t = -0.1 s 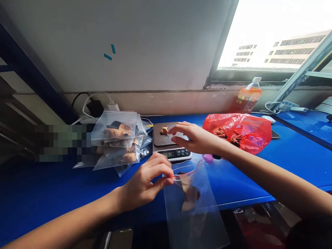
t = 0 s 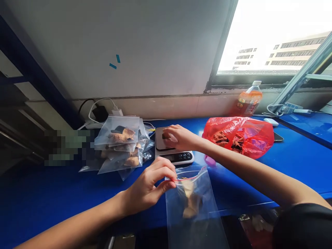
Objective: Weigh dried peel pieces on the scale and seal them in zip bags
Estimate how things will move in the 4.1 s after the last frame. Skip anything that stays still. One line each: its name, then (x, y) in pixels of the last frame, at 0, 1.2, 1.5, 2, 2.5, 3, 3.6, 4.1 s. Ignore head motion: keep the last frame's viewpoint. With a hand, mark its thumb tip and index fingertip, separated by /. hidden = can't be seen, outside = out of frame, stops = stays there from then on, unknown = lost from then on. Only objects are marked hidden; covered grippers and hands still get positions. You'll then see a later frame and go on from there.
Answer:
clear zip bag: (193, 209) (193, 214) (191, 215) (179, 221) (186, 196) (199, 210) (189, 217) (102, 131)
dark dried peel piece: (192, 206) (196, 220) (194, 221) outside (192, 219) (215, 235) (210, 247) hidden
pale dried peel piece: (188, 187) (189, 199) (186, 202) (182, 222) (183, 208) (196, 220) (190, 237) (98, 151)
small dried peel piece: (166, 136) (199, 161) (195, 162) (191, 186) (187, 196) (204, 206) (202, 224) hidden
left hand: (176, 182)/(176, 187) (177, 176)/(178, 179) (176, 177)/(177, 181) (175, 176)/(176, 179) (168, 160)/(170, 155) (175, 168)/(179, 161) (163, 174)/(156, 170) (59, 93)/(54, 92)
right hand: (166, 143)/(164, 138) (201, 169)/(196, 158) (201, 167)/(195, 164) (192, 173)/(190, 175) (198, 161)/(191, 154) (201, 167)/(192, 157) (195, 174)/(186, 177) (211, 145)/(206, 144)

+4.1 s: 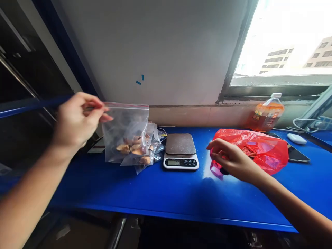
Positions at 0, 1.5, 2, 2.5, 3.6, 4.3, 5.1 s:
clear zip bag: (127, 133) (140, 128) (140, 128) (140, 128) (140, 128) (140, 128) (145, 131)
red plastic bag of dried peel: (252, 150) (252, 150) (248, 149) stops
pale dried peel piece: (123, 148) (144, 128) (144, 128) (144, 128) (144, 128) (144, 128) hidden
right hand: (212, 154)/(208, 152) (254, 160)/(253, 170) (237, 155)/(239, 159) (229, 149)/(235, 154) (243, 141)/(243, 136) (249, 140)/(245, 132) (232, 157)/(231, 152)

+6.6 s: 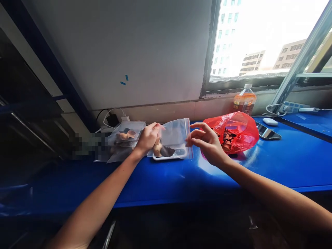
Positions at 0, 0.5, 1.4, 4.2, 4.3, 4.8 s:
clear zip bag: (171, 139) (173, 144) (181, 178) (280, 148) (268, 147) (223, 121)
dark dried peel piece: (167, 151) (169, 154) (182, 182) (275, 164) (268, 158) hidden
pale dried peel piece: (157, 149) (158, 152) (168, 186) (304, 162) (285, 156) hidden
left hand: (160, 125)/(164, 131) (162, 129)/(163, 128) (190, 155)/(189, 156) (218, 148)/(222, 132) (212, 140)/(219, 127) (198, 139)/(198, 121)
right hand: (190, 140)/(191, 129) (187, 144)/(189, 130) (189, 151)/(189, 139) (279, 165)/(288, 157) (274, 162)/(279, 152) (227, 115)/(226, 116)

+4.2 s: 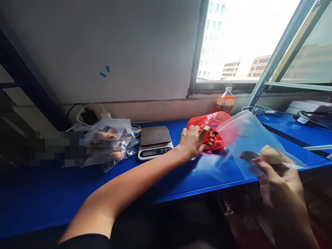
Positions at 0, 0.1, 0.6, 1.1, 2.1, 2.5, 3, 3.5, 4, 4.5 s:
clear zip bag: (255, 144) (246, 143) (209, 120) (237, 75) (180, 130) (170, 124) (178, 163) (189, 166) (183, 184) (177, 184)
dark dried peel piece: (250, 158) (245, 153) hidden hidden hidden hidden hidden hidden hidden hidden
pale dried peel piece: (271, 154) (257, 150) hidden hidden hidden hidden hidden hidden hidden hidden
left hand: (203, 145)/(207, 131) (198, 139)/(205, 126) (186, 138)/(186, 120) (170, 141)/(170, 128) (158, 123)/(155, 126) (152, 119)/(150, 121) (166, 135)/(163, 139) (166, 142)/(164, 147) (172, 148)/(171, 152) (172, 149)/(170, 154)
right hand: (253, 159)/(260, 151) (249, 156)/(253, 147) (212, 114)/(210, 115) (269, 49)/(258, 59) (206, 107)/(205, 102) (185, 126)/(184, 130) (192, 132)/(185, 127) (188, 140)/(180, 133) (177, 148)/(170, 141) (176, 149)/(172, 140)

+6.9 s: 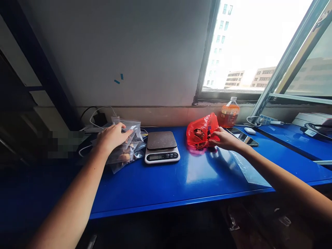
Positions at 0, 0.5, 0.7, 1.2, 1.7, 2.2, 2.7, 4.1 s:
clear zip bag: (126, 133) (126, 128) (137, 116) (176, 149) (171, 162) (167, 157) (172, 147) (169, 167)
left hand: (132, 129)/(126, 129) (125, 124)/(125, 125) (136, 119)/(136, 120) (175, 158)/(181, 157) (176, 155)/(175, 155) (174, 155)/(177, 154) (175, 155)/(179, 151) (171, 158)/(174, 157)
right hand: (210, 142)/(211, 138) (217, 134)/(214, 134) (211, 127)/(210, 128) (176, 140)/(176, 144) (177, 150)/(178, 154) (178, 151)/(174, 148) (175, 148)/(178, 145) (181, 156)/(178, 159)

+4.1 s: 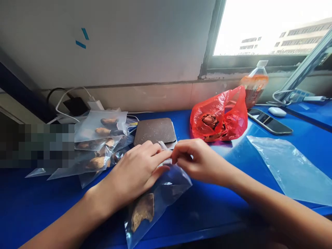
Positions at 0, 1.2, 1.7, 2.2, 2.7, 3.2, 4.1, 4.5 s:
clear zip bag: (157, 196) (162, 215) hidden (282, 131) (230, 101) (228, 88) (155, 162) (159, 175)
red plastic bag of dried peel: (219, 116) (219, 116) (219, 116) (219, 116) (229, 122) (225, 122) stops
left hand: (166, 163)/(170, 160) (152, 159)/(140, 162) unknown
right hand: (180, 160)/(175, 166) (187, 170)/(193, 165) (276, 209)/(251, 168) (307, 147)/(319, 137) (242, 89)/(242, 102) (243, 69)/(237, 69) (218, 94)/(203, 117) (194, 126)/(198, 140)

